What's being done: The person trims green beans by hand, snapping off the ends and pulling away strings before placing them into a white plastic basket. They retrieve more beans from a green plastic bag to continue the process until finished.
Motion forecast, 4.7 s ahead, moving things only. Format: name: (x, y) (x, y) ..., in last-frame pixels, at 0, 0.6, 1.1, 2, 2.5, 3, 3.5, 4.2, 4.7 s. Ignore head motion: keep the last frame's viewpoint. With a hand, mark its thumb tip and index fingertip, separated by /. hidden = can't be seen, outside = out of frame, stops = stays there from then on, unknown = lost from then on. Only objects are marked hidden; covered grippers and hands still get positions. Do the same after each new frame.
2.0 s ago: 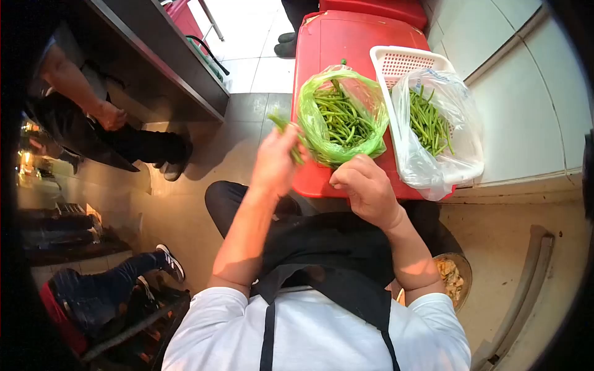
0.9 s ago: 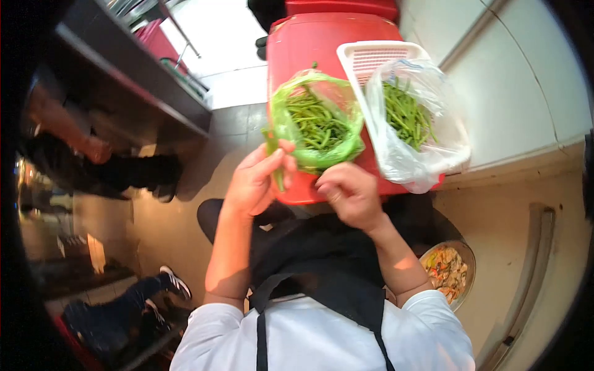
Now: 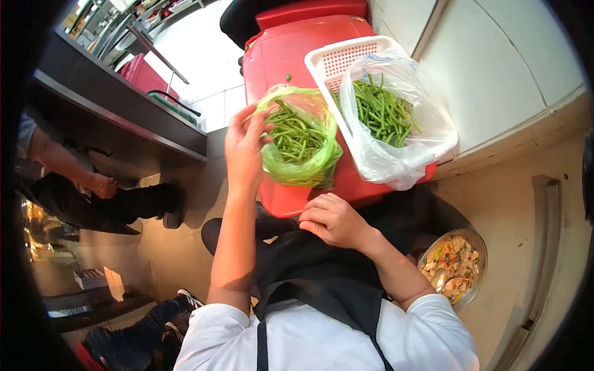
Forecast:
handful of green beans: hidden hidden (280, 142) (269, 166) (273, 153) (272, 172) (276, 172) (278, 181) (282, 195)
left hand: (261, 114)/(255, 106) (261, 170)/(251, 162) (258, 165)/(264, 156) (260, 153)/(266, 152) (271, 148)/(275, 141) (269, 164)/(277, 162) (280, 176)/(285, 182) (280, 183)/(285, 187) (278, 195)/(285, 200)
right hand: (303, 227)/(307, 220) (305, 150)/(295, 146) (291, 140)/(292, 133) (297, 136)/(299, 130) (281, 163)/(281, 158) (285, 159)/(282, 155) (290, 171)/(291, 168) (295, 177)/(280, 172) (295, 192)/(290, 186)

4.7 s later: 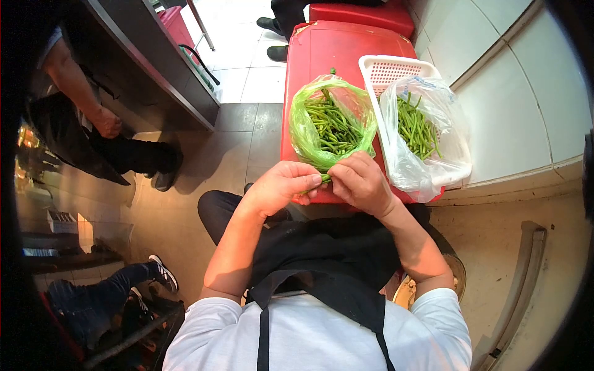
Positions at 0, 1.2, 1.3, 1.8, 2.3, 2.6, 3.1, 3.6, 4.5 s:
handful of green beans: (322, 179) (321, 170) (321, 171) (316, 164) (294, 149) (301, 150) (303, 145) (283, 132) (299, 146)
left hand: (319, 178)/(323, 185) (316, 173)/(315, 167) (314, 177)/(316, 170) (314, 169)/(320, 167) (278, 135)/(289, 136) (294, 139)/(302, 140) (289, 136)/(299, 135) (272, 124)/(278, 120) (288, 139)/(294, 136)
right hand: (336, 179)/(335, 171) (332, 173)/(330, 167) (332, 176)/(332, 171) (338, 150)/(336, 151) (318, 157)/(322, 148) (313, 158)/(315, 149) (321, 153)/(320, 148) (339, 126)/(338, 113) (319, 157)/(318, 154)

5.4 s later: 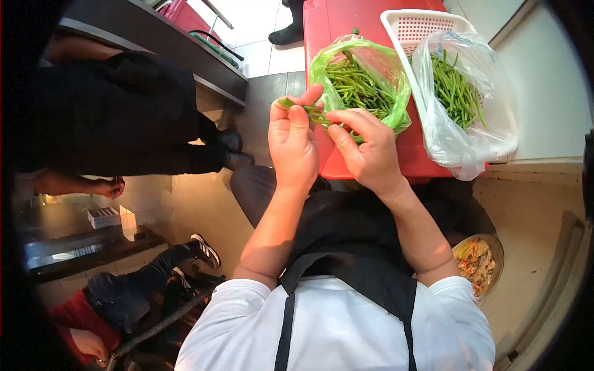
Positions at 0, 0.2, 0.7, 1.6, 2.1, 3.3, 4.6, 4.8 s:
green plastic bag of beans: (360, 87) (360, 87) (360, 87) (360, 87) (360, 87) (360, 87) (363, 106) (366, 111)
handful of green beans: (309, 112) (327, 123) (364, 158) (320, 146) (369, 100) hidden hidden hidden
left hand: (293, 105)/(300, 102) (315, 116)/(316, 109) (356, 155)/(358, 145) (303, 142)/(313, 137) (377, 104)/(381, 102) (284, 134)/(299, 136) (357, 138)/(349, 110) (341, 135)/(330, 105)
right hand: (335, 131)/(333, 119) (349, 141)/(345, 131) (379, 174)/(379, 167) (396, 85)/(412, 69) (350, 204)/(354, 193) (364, 134)/(366, 114) (381, 125)/(408, 108) (383, 132)/(400, 112)

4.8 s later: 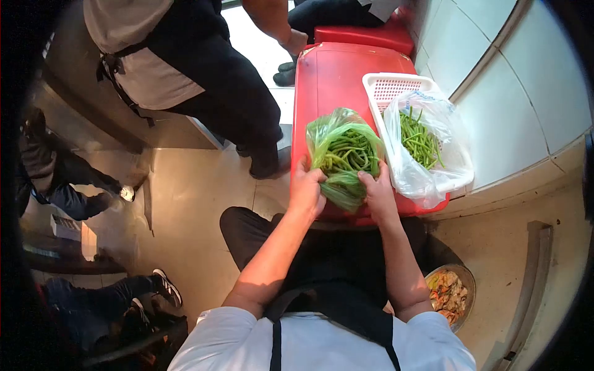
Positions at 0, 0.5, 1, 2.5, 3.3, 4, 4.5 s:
left hand: (323, 174)/(315, 149) (321, 173)/(315, 147) (323, 181)/(318, 154) (308, 153)/(305, 140) (316, 138)/(326, 138) (306, 167)/(280, 141) (313, 194)/(302, 157)
right hand: (358, 173)/(372, 157) (354, 183)/(365, 162) (332, 177)/(347, 142) (339, 168)/(360, 127) (342, 156)/(351, 126) (350, 163)/(371, 126) (355, 179)/(369, 156)

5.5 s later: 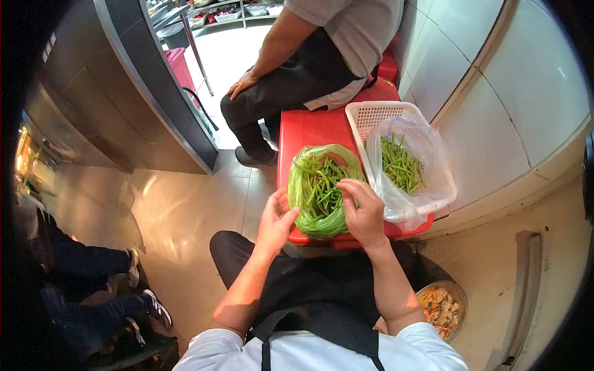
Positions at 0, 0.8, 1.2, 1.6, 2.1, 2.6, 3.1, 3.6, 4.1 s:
handful of green beans: hidden hidden hidden hidden (327, 174) (354, 160) (351, 159) (347, 160) (327, 190)
left hand: (298, 208)/(287, 186) (298, 210)/(291, 193) (287, 209)/(283, 196) (291, 212)/(288, 200) (322, 182)/(320, 167) (323, 173)/(321, 155) (345, 194)/(345, 166) (313, 162)/(322, 161) (324, 183)/(333, 178)
right hand: (349, 192)/(343, 183) (330, 202)/(341, 182) (323, 193)/(338, 184) (328, 189)/(333, 181) (327, 183)/(327, 176) (348, 162)/(349, 159) (346, 163)/(346, 157) (342, 166)/(340, 160) (327, 195)/(334, 178)

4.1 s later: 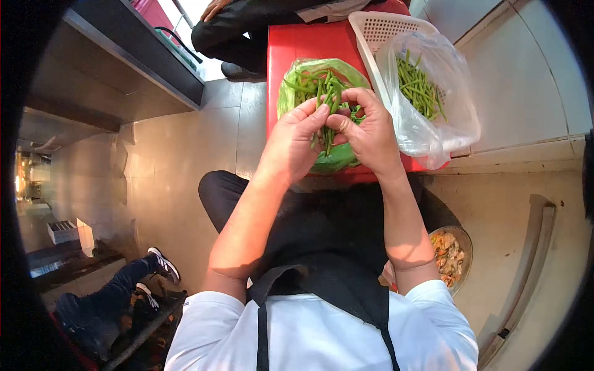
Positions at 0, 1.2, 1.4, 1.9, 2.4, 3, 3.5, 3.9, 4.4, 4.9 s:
handful of green beans: (329, 113) (321, 124) (314, 128) (313, 119) (303, 125) (309, 128) (316, 132) (315, 132) (302, 122) (309, 132)
left hand: (325, 103)/(337, 96) (328, 129)/(334, 136) (324, 125)/(331, 133) (320, 127)/(317, 134) (309, 133)/(312, 142) (314, 135)/(316, 142) (315, 139)/(308, 141) (315, 138)/(319, 148) (311, 129)/(315, 136) (311, 143)/(312, 152)
right hand: (330, 119)/(339, 98) (336, 125)/(336, 110) (339, 121)/(342, 109) (345, 119)/(351, 113) (349, 108)/(345, 120) (329, 131)/(332, 123) (334, 138)/(336, 134) (334, 131)/(328, 136) (349, 105)/(348, 92) (330, 136)/(325, 128)

